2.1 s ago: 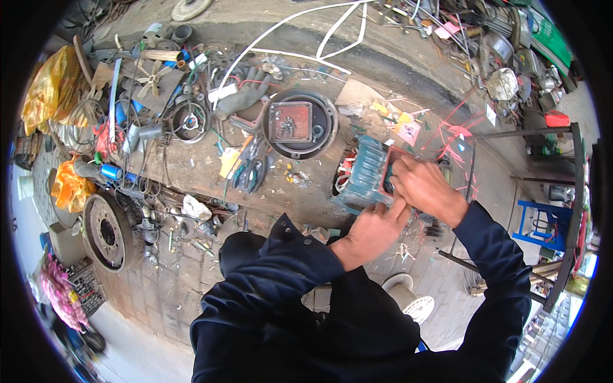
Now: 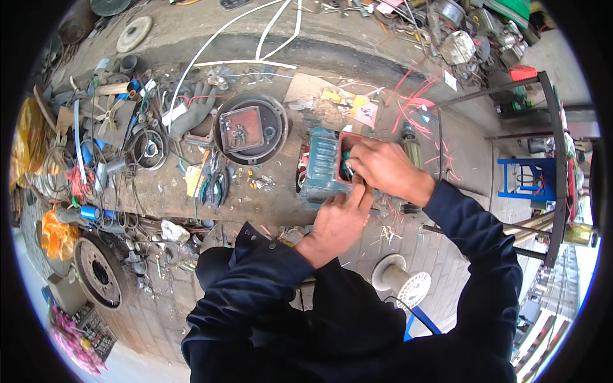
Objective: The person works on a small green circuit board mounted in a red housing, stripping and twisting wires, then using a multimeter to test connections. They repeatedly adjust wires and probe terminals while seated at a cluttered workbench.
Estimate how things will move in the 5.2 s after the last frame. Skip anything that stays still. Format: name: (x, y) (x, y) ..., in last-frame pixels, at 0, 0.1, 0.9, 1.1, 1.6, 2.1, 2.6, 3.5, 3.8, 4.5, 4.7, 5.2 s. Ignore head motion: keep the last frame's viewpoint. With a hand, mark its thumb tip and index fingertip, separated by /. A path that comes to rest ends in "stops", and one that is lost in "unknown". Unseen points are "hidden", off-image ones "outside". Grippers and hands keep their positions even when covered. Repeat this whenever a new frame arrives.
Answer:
teal-handled needle-nose pliers: (216, 185) (216, 185) (216, 185) (216, 185) (216, 185) (216, 181) (181, 183) (433, 164) (404, 173) (392, 154) (391, 153) (392, 149)
left hand: (353, 213)/(366, 184) (351, 213)/(367, 184) (345, 197)/(357, 182) (323, 168)/(309, 174) (209, 190)/(203, 188) (203, 191)/(197, 183) (177, 189)/(168, 178) (392, 188)/(395, 174) (360, 204)/(371, 183) (365, 206)/(373, 179) stops
right hand: (353, 164)/(358, 156) (356, 161)/(360, 154) (392, 209)/(395, 214) (368, 223)/(373, 228) (353, 244)/(361, 250) (359, 252)/(369, 258) (378, 265)/(393, 268) (413, 162)/(401, 166) (402, 180)/(408, 173) (413, 150)/(400, 133) (411, 144)/(397, 129) (407, 140)/(395, 125)

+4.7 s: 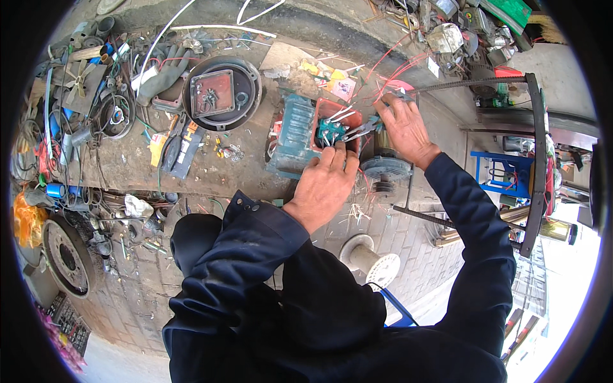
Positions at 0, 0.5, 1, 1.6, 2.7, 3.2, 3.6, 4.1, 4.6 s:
teal-handled needle-nose pliers: (369, 127) (370, 124) (369, 123) (368, 125) (370, 142) (373, 138) (369, 155) (371, 133) (370, 144)
right hand: (389, 120)/(377, 104) (385, 117)/(375, 100) (387, 112)/(376, 96) (385, 112)/(378, 97) (390, 160)/(388, 141) (394, 149)/(387, 132) (389, 176)/(390, 156) (393, 140)/(384, 124) (392, 158)/(387, 139)

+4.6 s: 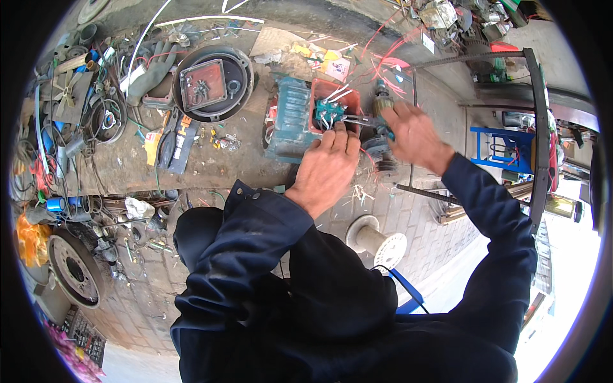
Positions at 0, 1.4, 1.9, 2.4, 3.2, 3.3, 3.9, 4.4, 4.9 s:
teal-handled needle-nose pliers: (370, 123) (368, 115) (367, 125) (364, 129) (359, 114) (360, 113) (355, 131) (363, 118) (362, 119)
right hand: (393, 136)/(386, 117) (395, 123)/(384, 106) (390, 144)/(386, 123) (376, 152)/(381, 133) (387, 122)/(378, 103) (386, 121)/(378, 104) (370, 159)/(377, 139) (384, 136)/(380, 113) (376, 139)/(376, 111)

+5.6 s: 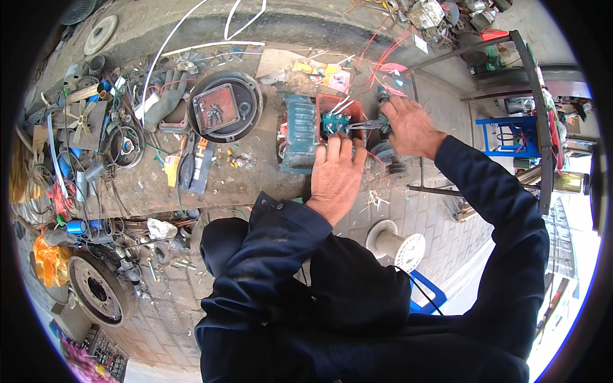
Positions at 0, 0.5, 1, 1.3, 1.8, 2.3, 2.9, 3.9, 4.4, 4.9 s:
teal-handled needle-nose pliers: (373, 124) (366, 119) (363, 117) (363, 118) (362, 116) (363, 117) (365, 124) (365, 122) (364, 120) (363, 134)
right hand: (394, 135)/(386, 112) (391, 126)/(383, 109) (388, 115)/(378, 101) (387, 114)/(380, 103) (384, 108)/(378, 98) (384, 109)/(379, 99) (385, 127)/(384, 113) (389, 128)/(384, 111) (387, 124)/(382, 108) (383, 147)/(387, 132)

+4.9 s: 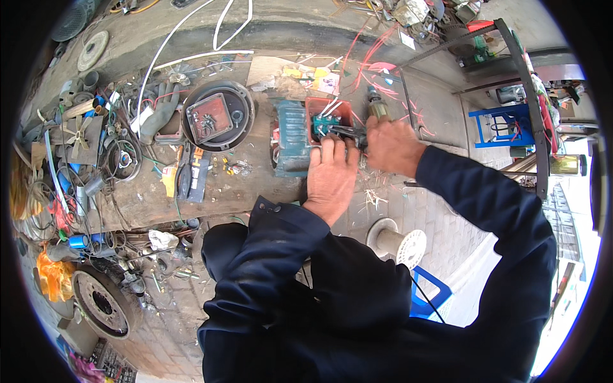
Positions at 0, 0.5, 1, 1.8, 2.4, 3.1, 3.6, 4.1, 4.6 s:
teal-handled needle-nose pliers: (354, 134) (354, 124) (352, 119) (353, 122) (349, 118) (354, 120) (347, 117) (344, 114) (348, 127)
left hand: (347, 162)/(346, 139) (346, 162)/(347, 139) (347, 163)/(348, 139) (344, 163)/(347, 138) (344, 165)/(347, 140) (345, 163)/(347, 138) (342, 168)/(333, 138) stops
right hand: (374, 145)/(378, 131) (376, 127)/(372, 114) (374, 120)/(364, 105) (376, 129)/(369, 112) (373, 115)/(361, 101) (379, 126)/(371, 108) (369, 121)/(361, 103) (364, 110)/(355, 98) (370, 137)/(367, 118)

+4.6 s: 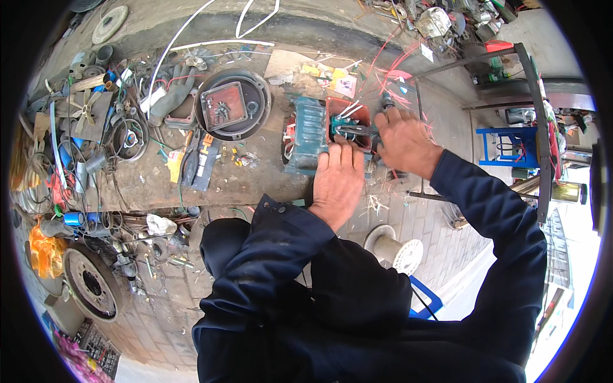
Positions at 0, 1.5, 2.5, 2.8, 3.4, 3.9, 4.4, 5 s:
teal-handled needle-nose pliers: (364, 131) (363, 130) (363, 132) (361, 117) (360, 117) (361, 122) (363, 127) (358, 115)
right hand: (384, 143)/(383, 124) (385, 143)/(379, 122) (386, 146)/(383, 127) (383, 116)/(373, 101) (380, 118)/(367, 100) (386, 124)/(375, 108) (383, 140)/(381, 122) (381, 114)/(366, 99)

